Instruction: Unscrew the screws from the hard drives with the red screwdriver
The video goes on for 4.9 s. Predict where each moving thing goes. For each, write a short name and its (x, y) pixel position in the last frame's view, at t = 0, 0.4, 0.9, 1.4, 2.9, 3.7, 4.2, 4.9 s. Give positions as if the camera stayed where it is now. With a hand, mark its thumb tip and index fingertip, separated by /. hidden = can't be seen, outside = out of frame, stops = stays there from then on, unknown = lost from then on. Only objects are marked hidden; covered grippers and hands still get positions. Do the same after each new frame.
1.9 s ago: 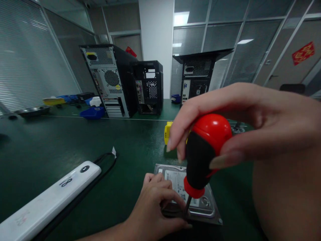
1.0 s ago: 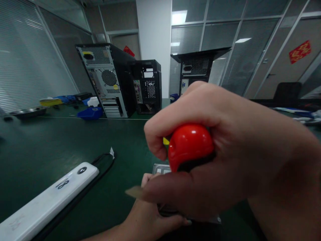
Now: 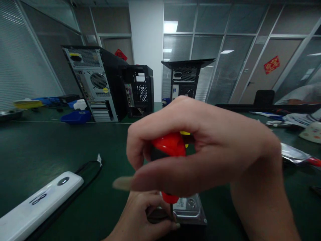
red and black screwdriver: (169, 161) (170, 166) (173, 164) (173, 161) (204, 139) (205, 146) (207, 146) (208, 147)
left hand: (175, 227)/(173, 220) (175, 227)/(173, 219) (176, 232)/(172, 219) (174, 230)/(173, 220) (174, 237)/(171, 220) (146, 156)/(147, 161) (161, 140)/(156, 124) unknown

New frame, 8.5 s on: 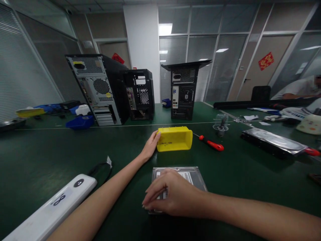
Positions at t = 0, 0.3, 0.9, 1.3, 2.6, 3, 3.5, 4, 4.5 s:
left hand: (161, 133)/(163, 131) (160, 133)/(163, 132) (160, 133)/(163, 132) (160, 133)/(163, 133) (160, 133)/(163, 132) (160, 133)/(163, 132) (160, 132)/(163, 132) (158, 134)/(159, 131) (144, 190)/(146, 180)
right hand: (147, 210)/(142, 208) (149, 213)/(142, 214) (157, 212)/(143, 217) (154, 218)/(144, 216) (151, 232)/(142, 216) (151, 234)/(142, 216) (151, 224)/(142, 211) (153, 223)/(142, 206) (212, 138)/(210, 131)

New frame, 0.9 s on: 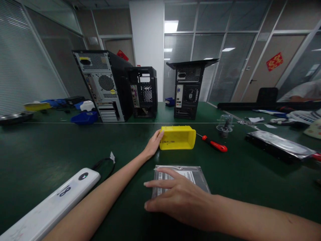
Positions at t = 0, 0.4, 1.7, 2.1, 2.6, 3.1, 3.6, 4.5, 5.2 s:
red and black screwdriver: (214, 144) (214, 144) (214, 144) (214, 144) (214, 144) (214, 144) (214, 144) (242, 121) (158, 141)
left hand: (164, 132)/(166, 131) (164, 132)/(167, 131) (164, 131)/(166, 131) (163, 131)/(166, 130) (163, 131)/(166, 130) (161, 132)/(162, 129) (148, 187)/(149, 177) (158, 211)/(155, 199) (155, 213)/(152, 206)
right hand: (160, 209)/(146, 213) (157, 215)/(146, 212) (154, 228)/(145, 211) (154, 229)/(145, 212) (154, 221)/(145, 207) (155, 219)/(145, 203) (217, 138)/(215, 131) (251, 112)/(243, 110) (158, 119)/(153, 115)

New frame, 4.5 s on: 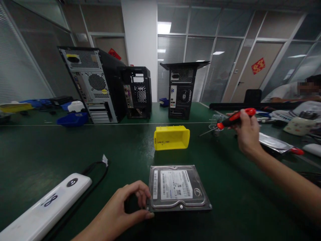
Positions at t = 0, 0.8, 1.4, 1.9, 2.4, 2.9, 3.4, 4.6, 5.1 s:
red and black screwdriver: (232, 120) (153, 141) (153, 143) (151, 144) (149, 149) (150, 154) (146, 159) (156, 155) (156, 154)
left hand: (154, 213)/(150, 201) (151, 215)/(147, 208) (150, 213)/(147, 210) (150, 213)/(147, 211) (151, 212)/(147, 210) (152, 213)/(149, 211) (152, 213)/(150, 212) (152, 213)/(150, 211) (150, 215)/(147, 210)
right hand: (240, 112)/(233, 109) (153, 119)/(147, 115) (149, 123)/(148, 121) (146, 127)/(145, 121) (142, 136)/(140, 124) (131, 158)/(129, 124) (136, 156)/(129, 134) (131, 156)/(145, 131) (150, 133)/(136, 123)

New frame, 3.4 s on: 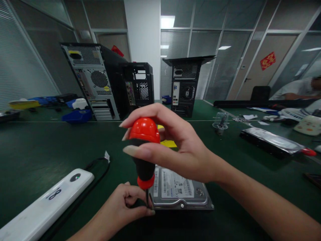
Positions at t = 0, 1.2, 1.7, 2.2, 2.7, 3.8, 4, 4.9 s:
red and black screwdriver: (145, 158) (155, 154) (155, 153) (153, 155) (153, 154) (153, 149) (153, 150) (157, 153)
right hand: (132, 155)/(125, 132) (127, 156)/(143, 128) (148, 131)/(133, 119) (133, 150)/(140, 133) (146, 131)/(134, 133) (156, 127)/(137, 124) (154, 130)/(139, 122) (148, 130)/(137, 134)

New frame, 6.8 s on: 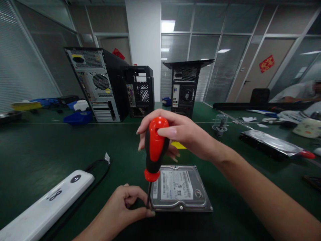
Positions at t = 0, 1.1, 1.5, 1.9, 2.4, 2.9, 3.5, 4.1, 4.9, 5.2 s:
red and black screwdriver: (155, 152) (163, 154) (149, 154) (146, 155) (147, 154) (144, 155) (149, 152) (143, 152) (151, 152) (148, 152)
right hand: (153, 134)/(140, 135) (146, 141)/(150, 138) (152, 148)/(130, 123) (137, 157)/(131, 128) (130, 154)/(131, 120) (135, 141)/(125, 124) (137, 139)/(136, 115) (138, 136)/(127, 114) (136, 137)/(142, 123) (139, 136)/(133, 122)

